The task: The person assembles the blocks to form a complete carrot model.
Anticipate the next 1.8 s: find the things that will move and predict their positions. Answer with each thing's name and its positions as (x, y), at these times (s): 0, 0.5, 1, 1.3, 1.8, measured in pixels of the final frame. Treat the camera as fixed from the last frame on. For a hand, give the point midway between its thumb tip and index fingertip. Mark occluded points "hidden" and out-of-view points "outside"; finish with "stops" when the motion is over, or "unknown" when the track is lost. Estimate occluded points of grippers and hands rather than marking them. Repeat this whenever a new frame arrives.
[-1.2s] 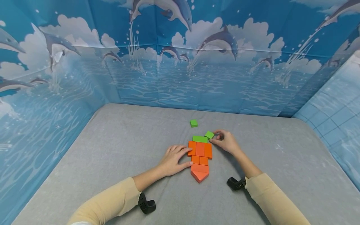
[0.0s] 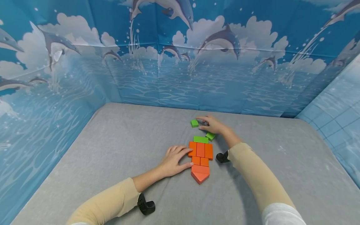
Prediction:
small green square block: (195, 123) (195, 124) (190, 128) (191, 131) (192, 132)
right hand: (203, 123) (202, 124) (198, 127) stops

